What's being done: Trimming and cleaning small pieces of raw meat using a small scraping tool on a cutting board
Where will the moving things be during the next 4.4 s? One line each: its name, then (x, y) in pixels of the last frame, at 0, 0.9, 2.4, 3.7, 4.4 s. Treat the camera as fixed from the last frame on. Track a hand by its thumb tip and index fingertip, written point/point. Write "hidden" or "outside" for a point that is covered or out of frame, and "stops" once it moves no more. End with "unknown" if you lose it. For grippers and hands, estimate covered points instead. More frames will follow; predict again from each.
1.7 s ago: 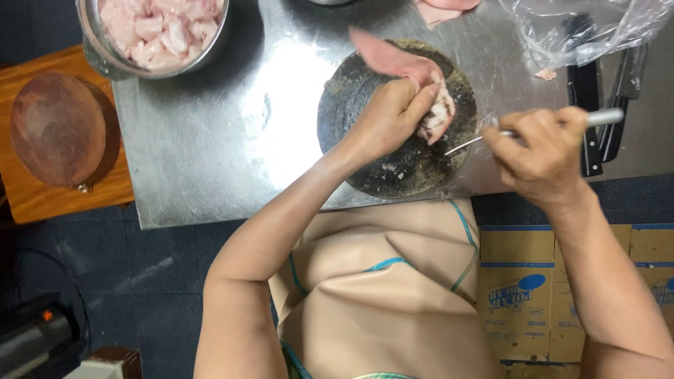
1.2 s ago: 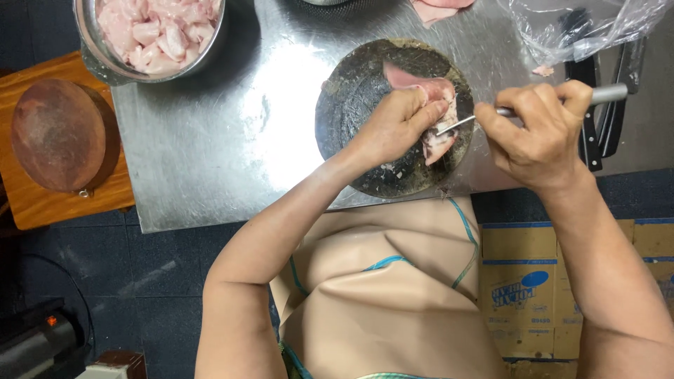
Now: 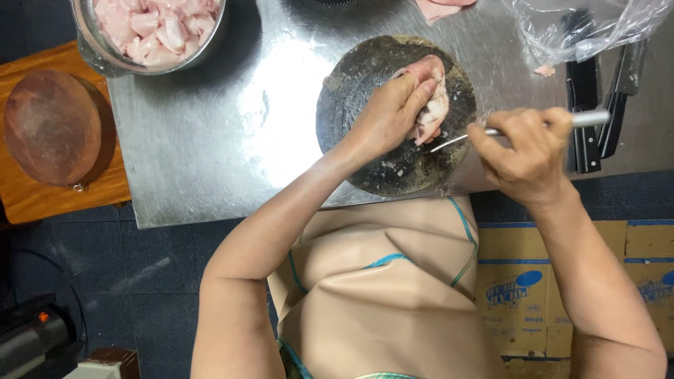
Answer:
strip of raw pink meat with dark-spotted skin: (434, 95) (427, 91) (376, 107) (379, 92) (392, 145)
silver metal scraping tool: (521, 127) (509, 121) (454, 181) (454, 165) (458, 153)
left hand: (433, 82)/(432, 104) (422, 77)/(425, 86) (466, 144)/(467, 135) (392, 118)/(378, 119) (404, 128)/(403, 145)
right hand: (484, 128)/(467, 131) (475, 121)/(457, 124) (448, 194)/(458, 170) (451, 174)/(458, 154) (442, 151)/(429, 144)

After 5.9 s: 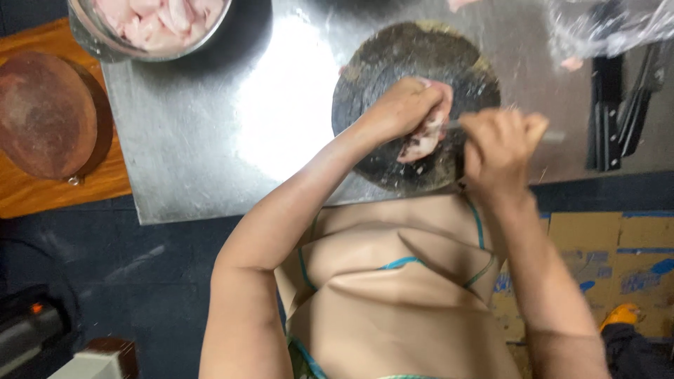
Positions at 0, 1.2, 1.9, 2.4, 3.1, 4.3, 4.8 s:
strip of raw pink meat with dark-spotted skin: (432, 120) (432, 100) (450, 98) (442, 94) (439, 103) (455, 107) (457, 109)
silver metal scraping tool: (500, 130) (465, 134) (479, 129) (477, 134) (537, 132) (540, 92) (546, 95)
left hand: (454, 98)/(448, 121) (436, 93)/(445, 90) (452, 98)/(465, 88) (456, 97)/(454, 84) (443, 127)/(457, 99) (456, 115)/(460, 122) (455, 117)/(480, 104)
right hand: (473, 127)/(459, 123) (463, 136)/(460, 131) (482, 133)/(476, 125) (479, 137)/(473, 130) (528, 130)/(515, 123) (507, 104)/(471, 112) (523, 101)/(481, 104)

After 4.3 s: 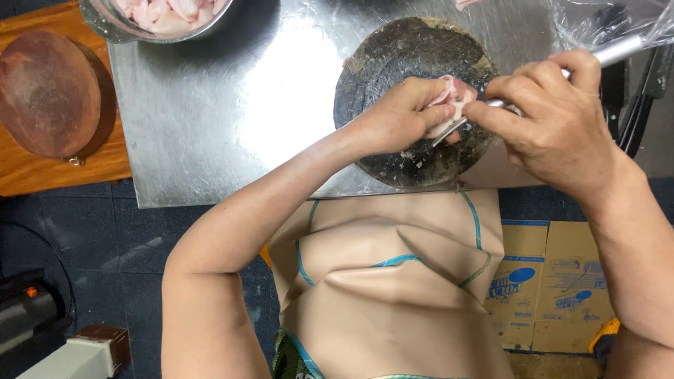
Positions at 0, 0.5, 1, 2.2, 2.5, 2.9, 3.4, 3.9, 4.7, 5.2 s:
strip of raw pink meat with dark-spotted skin: (454, 100) (456, 103) (445, 97) (439, 101) (442, 98) (424, 61) (408, 111) (408, 119) (385, 125) (382, 125)
silver metal scraping tool: (537, 86) (544, 91) (545, 94) (532, 96) (533, 94) (507, 114) (470, 81) (487, 69) (424, 93) (390, 62)
left hand: (456, 110)/(459, 118) (454, 113)/(479, 101) (446, 101)/(465, 90) (437, 109)/(453, 92) (441, 103)/(456, 86) (411, 58)/(428, 44) (395, 137)/(410, 135) (409, 105)/(438, 89) (338, 95)/(354, 93) (340, 98)/(348, 82)
right hand: (505, 98)/(469, 106) (521, 96)/(480, 99) (519, 104)/(478, 110) (498, 98)/(468, 108) (502, 96)/(469, 106) (464, 121)/(484, 87) (435, 99)/(473, 113) (466, 99)/(472, 41) (407, 97)/(400, 91) (373, 69)/(359, 72)

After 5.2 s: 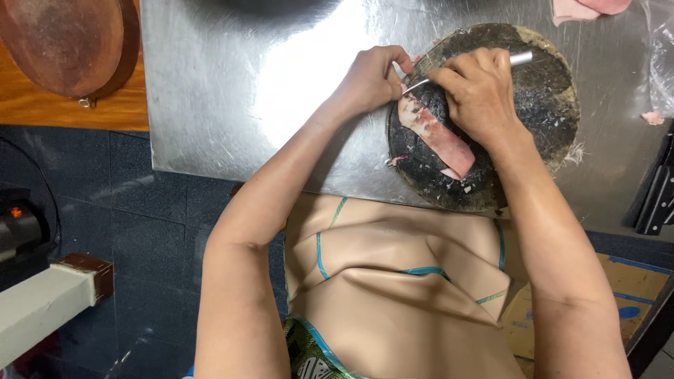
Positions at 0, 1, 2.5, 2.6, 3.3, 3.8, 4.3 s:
strip of raw pink meat with dark-spotted skin: (435, 134) (430, 131) (429, 132) (429, 133) (427, 130) (470, 149) (470, 149)
silver metal scraping tool: (468, 71) (466, 72) (465, 83) (467, 88) (466, 103) (495, 124) (520, 186)
left hand: (396, 94)/(410, 78) (398, 94)/(404, 90) (403, 83)/(397, 75) (404, 82)/(400, 74) (397, 81)/(395, 74) (488, 125)/(486, 106) (547, 150)/(548, 142)
right hand: (445, 73)/(429, 72) (442, 69)/(432, 73) (442, 82)/(435, 84) (446, 87)/(439, 91) (448, 102)/(435, 103) (494, 127)/(501, 114) (523, 181)/(529, 170)

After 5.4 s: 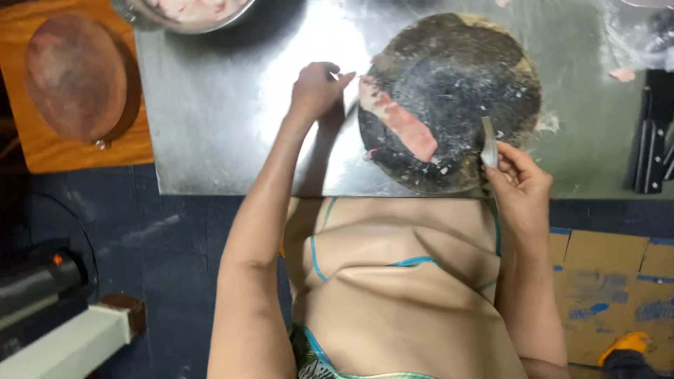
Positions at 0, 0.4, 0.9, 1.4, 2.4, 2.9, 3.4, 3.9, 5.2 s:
strip of raw pink meat with dark-spotted skin: (399, 119) (376, 128) (378, 117) (408, 118) (406, 127) (380, 125) (359, 115) (341, 109) (349, 113)
silver metal scraping tool: (490, 151) (451, 130) (456, 77) (464, 105) (469, 113) (430, 107) (412, 69) (400, 64) (407, 68)
left hand: (354, 74)/(339, 74) (370, 86)/(372, 80) (403, 82)/(398, 49) (437, 108)/(434, 60) (433, 111)/(436, 120) (359, 95)/(357, 105) (356, 88)/(363, 97) (356, 89)/(358, 100) (368, 84)/(370, 98)
right hand: (487, 165)/(494, 144) (458, 144)/(456, 123) (460, 81)/(445, 71) (434, 116)/(446, 100) (477, 116)/(467, 102) (436, 109)/(425, 101) (397, 74)/(379, 74) (378, 71)/(366, 74) (388, 73)/(378, 77)

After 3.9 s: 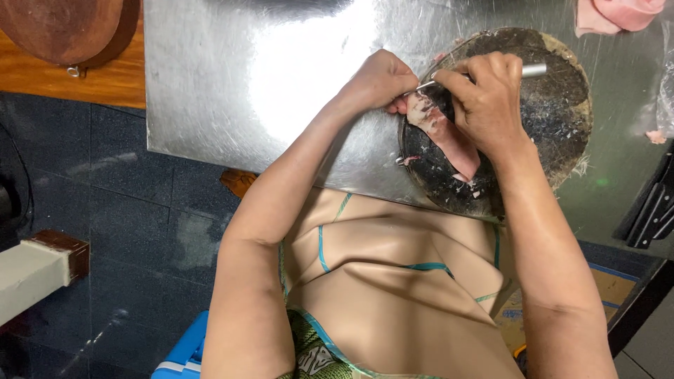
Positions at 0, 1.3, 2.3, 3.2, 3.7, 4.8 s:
silver metal scraping tool: (479, 76) (487, 83) (486, 100) (484, 103) (488, 104) (503, 117)
left hand: (415, 86)/(415, 99) (431, 84)/(429, 101) (423, 82)/(427, 96) (426, 86)/(431, 96) (428, 109)/(434, 102) (427, 109)/(448, 82)
right hand: (452, 75)/(437, 75) (463, 82)/(449, 83) (469, 103)/(450, 101) (455, 106)/(449, 108) (456, 108)/(450, 110) (479, 119)/(461, 121)

